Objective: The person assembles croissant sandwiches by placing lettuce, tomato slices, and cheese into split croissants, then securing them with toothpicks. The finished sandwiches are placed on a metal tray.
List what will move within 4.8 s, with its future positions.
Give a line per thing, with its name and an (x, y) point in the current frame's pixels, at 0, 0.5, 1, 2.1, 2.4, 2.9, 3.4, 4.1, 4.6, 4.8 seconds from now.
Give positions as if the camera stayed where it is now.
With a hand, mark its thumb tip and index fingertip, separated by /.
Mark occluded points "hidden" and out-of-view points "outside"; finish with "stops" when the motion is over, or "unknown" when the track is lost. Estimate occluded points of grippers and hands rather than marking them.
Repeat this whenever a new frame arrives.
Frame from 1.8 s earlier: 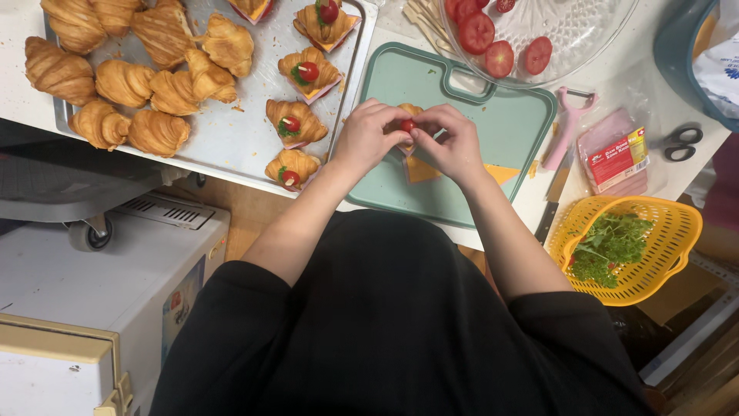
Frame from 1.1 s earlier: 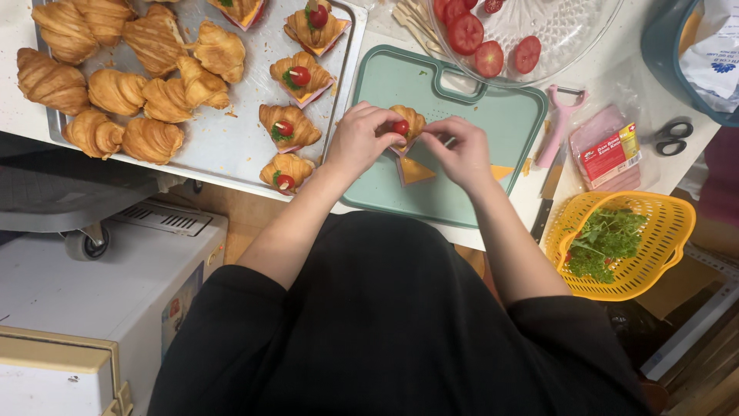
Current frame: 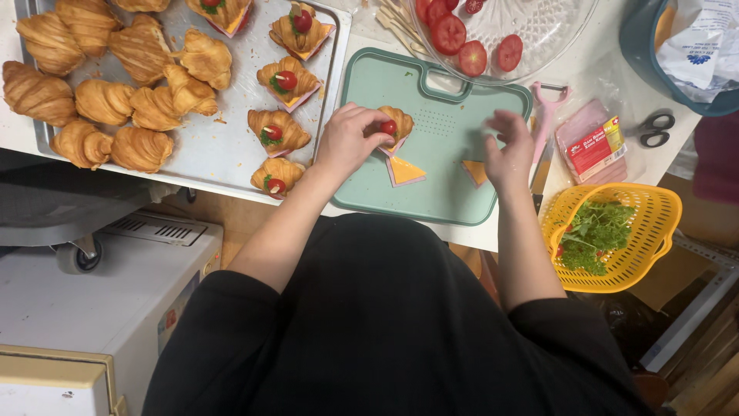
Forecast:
left hand: (391, 140)/(385, 124) (388, 139)/(383, 118) (386, 143)/(385, 112) (384, 136)/(383, 114) (383, 137)/(383, 113) (382, 136)/(378, 123) (382, 138)/(379, 122) (379, 138)/(375, 128) (375, 136)/(373, 132) (372, 136)/(372, 121)
right hand: (485, 130)/(489, 118) (390, 141)/(385, 117) (390, 141)/(388, 118) (404, 132)/(399, 110) (398, 139)/(390, 115) (396, 139)/(388, 114) (393, 140)/(391, 121) stops

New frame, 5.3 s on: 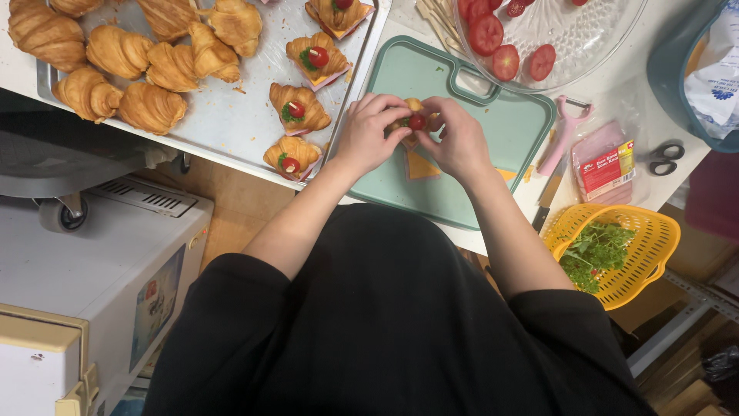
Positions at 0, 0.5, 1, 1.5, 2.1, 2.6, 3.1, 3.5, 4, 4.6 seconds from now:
wooden toothpick: hidden hidden hidden hidden hidden hidden hidden hidden (468, 43) (434, 119)
left hand: (406, 132)/(408, 114) (398, 132)/(402, 117) (413, 134)/(414, 111) (414, 136)/(416, 120) (423, 133)/(427, 113) (418, 133)/(420, 113) (412, 130)/(412, 113) (410, 133)/(411, 116) (409, 135)/(412, 115) (411, 137)/(416, 119)
right hand: (416, 135)/(424, 106) (418, 134)/(420, 120) (417, 135)/(421, 115) (466, 165)/(486, 141) (535, 199)/(541, 193) (517, 145)/(523, 135) (447, 41)/(449, 45) (448, 54)/(460, 54) (468, 44)/(473, 38) (433, 122)/(436, 115)

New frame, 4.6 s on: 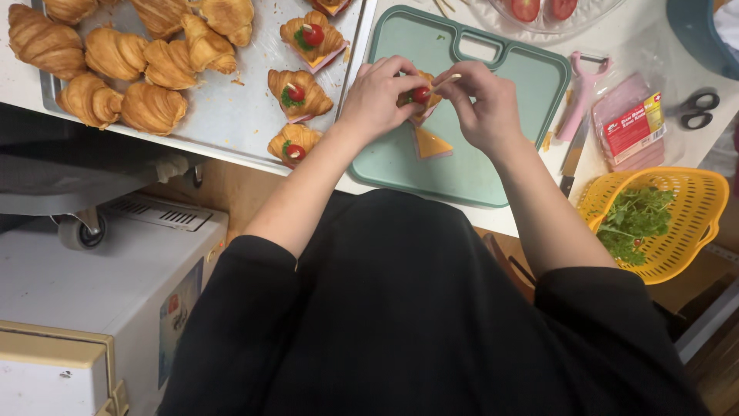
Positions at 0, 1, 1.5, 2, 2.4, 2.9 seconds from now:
wooden toothpick: (445, 82) (435, 92) (431, 94) (428, 94) hidden hidden
right hand: (444, 86)/(446, 77) (435, 94)/(433, 85) (431, 98)/(429, 90) stops

